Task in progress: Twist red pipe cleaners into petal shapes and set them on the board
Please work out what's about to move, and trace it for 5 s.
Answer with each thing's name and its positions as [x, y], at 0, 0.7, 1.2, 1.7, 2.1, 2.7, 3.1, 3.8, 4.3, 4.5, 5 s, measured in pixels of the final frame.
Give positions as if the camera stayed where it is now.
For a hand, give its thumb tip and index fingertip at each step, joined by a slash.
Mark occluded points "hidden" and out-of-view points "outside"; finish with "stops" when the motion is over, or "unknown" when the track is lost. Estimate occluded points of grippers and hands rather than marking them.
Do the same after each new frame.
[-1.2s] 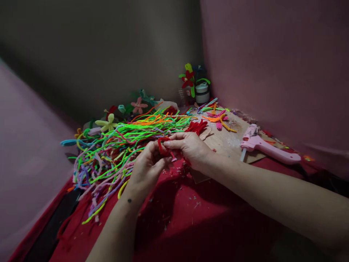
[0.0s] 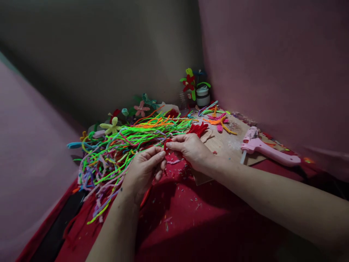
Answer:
left hand: [165, 153]/[166, 155] [164, 152]/[163, 155] [163, 153]/[161, 157] [165, 153]/[163, 146] [168, 152]/[168, 149] [170, 161]/[167, 166] [161, 149]/[161, 147] [170, 157]/[167, 163] [162, 151]/[163, 148] [161, 152]/[160, 155] [162, 152]/[162, 152]
right hand: [166, 145]/[169, 150] [169, 138]/[170, 142] [165, 148]/[165, 154] [166, 146]/[172, 154] [165, 145]/[171, 151] [168, 140]/[173, 145] [168, 142]/[172, 146] [165, 144]/[170, 148] [165, 155]/[166, 163] [162, 156]/[164, 165] [164, 154]/[162, 158]

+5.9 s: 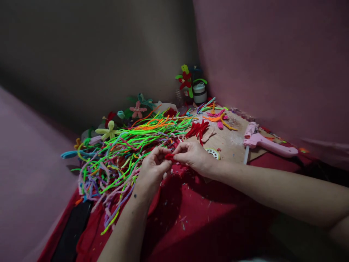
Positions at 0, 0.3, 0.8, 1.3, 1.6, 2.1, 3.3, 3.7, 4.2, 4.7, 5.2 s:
left hand: [173, 163]/[170, 154] [173, 163]/[169, 154] [172, 159]/[169, 161] [173, 160]/[173, 163] [169, 158]/[168, 160] [167, 156]/[165, 159] [168, 155]/[166, 158] [172, 158]/[167, 162] [173, 161]/[173, 166] [166, 156]/[167, 161] [168, 162]/[169, 166]
right hand: [172, 158]/[175, 159] [172, 160]/[173, 159] [173, 162]/[172, 160] [176, 165]/[172, 160] [170, 163]/[167, 152] [170, 161]/[172, 163] [174, 165]/[176, 166] [167, 170]/[178, 173] [170, 172]/[177, 177] [170, 159]/[179, 166] [174, 155]/[185, 162]

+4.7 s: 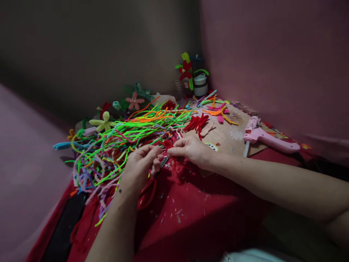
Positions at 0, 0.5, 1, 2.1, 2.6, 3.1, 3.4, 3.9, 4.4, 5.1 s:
red pipe cleaner: [168, 146] [171, 145] [174, 136] [174, 139] [175, 141] [177, 144] [179, 143] [181, 142] [182, 141] [177, 141]
left hand: [162, 149]/[164, 155] [164, 155]/[166, 160] [168, 150]/[166, 147] [177, 153]/[177, 155] [173, 153]/[172, 151] [173, 155]/[177, 162] [173, 157]/[176, 159] [176, 156]/[180, 156] [176, 157]/[180, 161] [176, 154]/[175, 159]
right hand: [167, 152]/[176, 159] [171, 149]/[182, 155] [172, 139]/[180, 146] [171, 143]/[176, 147] [175, 149]/[175, 149] [173, 153]/[173, 151] [174, 152]/[175, 150] [174, 150]/[174, 148] [170, 148]/[176, 147] [171, 145]/[173, 145]

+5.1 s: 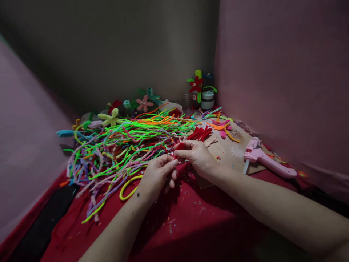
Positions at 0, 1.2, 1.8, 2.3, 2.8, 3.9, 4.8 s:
red pipe cleaner: [179, 148] [193, 124] stops
red pipe cleaner: hidden hidden hidden [113, 150] [104, 156] hidden [151, 159]
left hand: [179, 160]/[176, 166] [160, 130]/[159, 129] [116, 156]/[115, 156] [114, 151]/[116, 152] [100, 155]/[100, 158] unknown
right hand: [175, 151]/[177, 151] [172, 158]/[174, 167] [171, 159]/[174, 168] [170, 160]/[173, 169] [170, 160]/[173, 168] [170, 161]/[173, 169] [176, 149]/[163, 150]

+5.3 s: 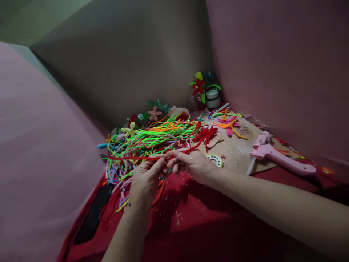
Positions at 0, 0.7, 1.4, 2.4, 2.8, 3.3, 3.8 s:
red pipe cleaner: [158, 158] [176, 152] [170, 149] [175, 150] [165, 152] stops
left hand: [166, 160]/[166, 157] [181, 155]/[177, 155] [174, 151]/[173, 153] [161, 149]/[162, 147] [174, 155]/[174, 157] [176, 154]/[171, 162] [174, 153]/[172, 158]
right hand: [173, 151]/[168, 155] [177, 155]/[175, 152] [178, 166]/[176, 166] [177, 154]/[179, 162] [175, 160]/[176, 166] [174, 163]/[177, 171] [175, 159]/[174, 163]

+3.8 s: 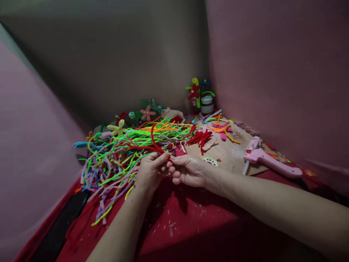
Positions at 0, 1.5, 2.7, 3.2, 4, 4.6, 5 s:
red pipe cleaner: [161, 151] [162, 151] [163, 154] [168, 154] [167, 160] [169, 163] [163, 161]
left hand: [171, 154]/[167, 159] [171, 154]/[163, 160] [171, 154]/[168, 159] [170, 157]/[172, 157] [170, 161]/[173, 162] [167, 165]/[173, 163] [171, 163]/[167, 172]
right hand: [171, 161]/[170, 164] [171, 163]/[170, 165] [170, 163]/[171, 166] [173, 161]/[175, 163] [174, 165]/[172, 166] [174, 165]/[175, 170] [173, 165]/[173, 172]

